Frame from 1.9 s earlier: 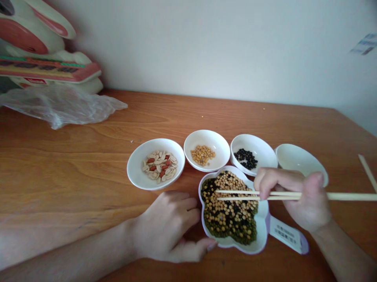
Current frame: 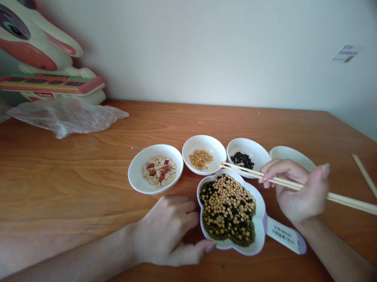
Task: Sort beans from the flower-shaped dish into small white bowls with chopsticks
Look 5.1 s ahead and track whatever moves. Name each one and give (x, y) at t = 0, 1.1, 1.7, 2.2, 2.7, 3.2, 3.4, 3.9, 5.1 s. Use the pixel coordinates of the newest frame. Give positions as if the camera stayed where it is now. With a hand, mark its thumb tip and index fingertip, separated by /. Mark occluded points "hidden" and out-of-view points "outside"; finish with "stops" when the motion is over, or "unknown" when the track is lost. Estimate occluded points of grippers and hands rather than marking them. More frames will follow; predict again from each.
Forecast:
pair of wooden chopsticks: (297, 186) (293, 188) (292, 188) (299, 188) (298, 183) (292, 190) (290, 191) (292, 190) (290, 194)
right hand: (328, 163)/(268, 182) (303, 165)/(263, 180) (295, 165)/(262, 176) (324, 164)/(271, 184) (319, 159)/(268, 188) (308, 168)/(259, 197) (302, 171)/(256, 198) (306, 166)/(259, 196) (306, 174)/(254, 200)

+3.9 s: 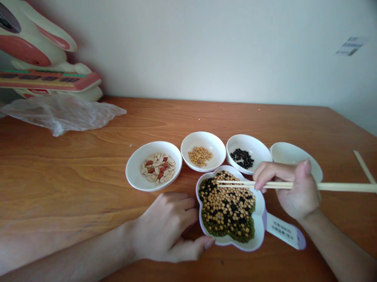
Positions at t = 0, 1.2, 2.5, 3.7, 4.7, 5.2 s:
pair of wooden chopsticks: (293, 186) (291, 190) (297, 178) (293, 189) (287, 193) (286, 191)
right hand: (308, 161)/(259, 193) (308, 169)/(254, 196) (332, 153)/(270, 176) (316, 164)/(258, 192) (296, 174)/(248, 196) (291, 171)/(248, 195)

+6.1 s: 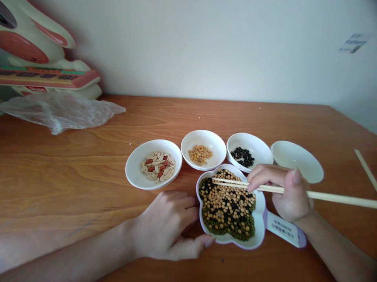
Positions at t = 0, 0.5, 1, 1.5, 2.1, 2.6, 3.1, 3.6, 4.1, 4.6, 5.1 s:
pair of wooden chopsticks: (287, 190) (301, 187) (293, 183) (296, 188) (290, 192) (290, 191) (290, 192) (289, 191) (298, 195) (299, 187) (298, 180)
yellow soybean: hidden hidden hidden hidden hidden hidden hidden hidden (223, 172) (225, 160) (223, 159)
right hand: (293, 172)/(249, 194) outside/(285, 190) (311, 159)/(260, 179) (333, 167)/(267, 188) (320, 179)/(253, 194) (310, 172)/(253, 193) (313, 176)/(253, 195) (303, 172)/(252, 193) (361, 189)/(272, 197) (367, 177)/(274, 188) (342, 158)/(270, 179)

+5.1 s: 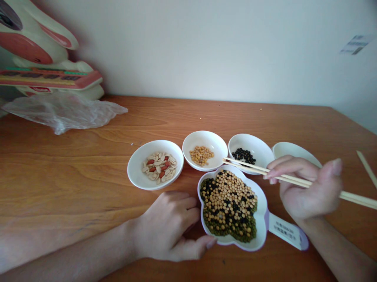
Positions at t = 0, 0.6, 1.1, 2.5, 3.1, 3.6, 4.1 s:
pair of wooden chopsticks: (300, 182) (299, 182) (299, 182) hidden (293, 191) stops
yellow soybean: (224, 160) (215, 165) hidden hidden hidden hidden hidden
right hand: (345, 160)/(272, 180) (324, 158)/(272, 179) (320, 158)/(269, 179) unknown

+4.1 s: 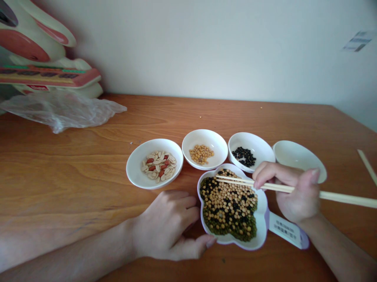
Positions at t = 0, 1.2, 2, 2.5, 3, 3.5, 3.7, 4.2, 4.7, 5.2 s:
pair of wooden chopsticks: (294, 190) (293, 196) (294, 195) (292, 193) (297, 194) (301, 179) (301, 178) (298, 176) (299, 177) (299, 188)
right hand: (321, 172)/(258, 193) (309, 180)/(256, 197) (314, 179)/(257, 196) (311, 177)/(256, 196) (361, 183)/(269, 197) (370, 159)/(281, 179) (356, 152)/(276, 176) (333, 151)/(272, 174) (333, 151)/(271, 174) (341, 166)/(277, 188)

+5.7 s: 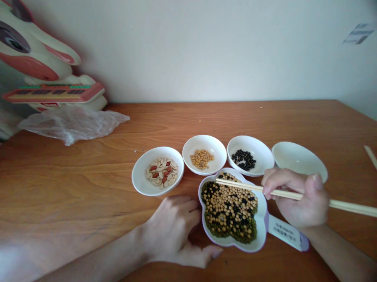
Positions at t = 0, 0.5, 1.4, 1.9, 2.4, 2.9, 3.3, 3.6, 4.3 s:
pair of wooden chopsticks: (295, 196) (296, 202) (300, 214) (332, 231) (314, 220) (314, 225) (301, 203) (288, 194) (295, 214)
left hand: (217, 251)/(198, 233) (216, 240)/(199, 229) (223, 243)/(198, 227) (221, 240)/(193, 232) (222, 238)/(195, 232) (225, 249)/(193, 243) (223, 247)/(194, 241) (224, 248)/(194, 242) (219, 242)/(195, 239)
right hand: (318, 174)/(266, 198) (312, 181)/(265, 204) (297, 197)/(260, 210) (340, 211)/(287, 216) (316, 201)/(279, 210) (328, 210)/(272, 212) (311, 184)/(271, 204) (296, 171)/(262, 192) (287, 188)/(259, 211)

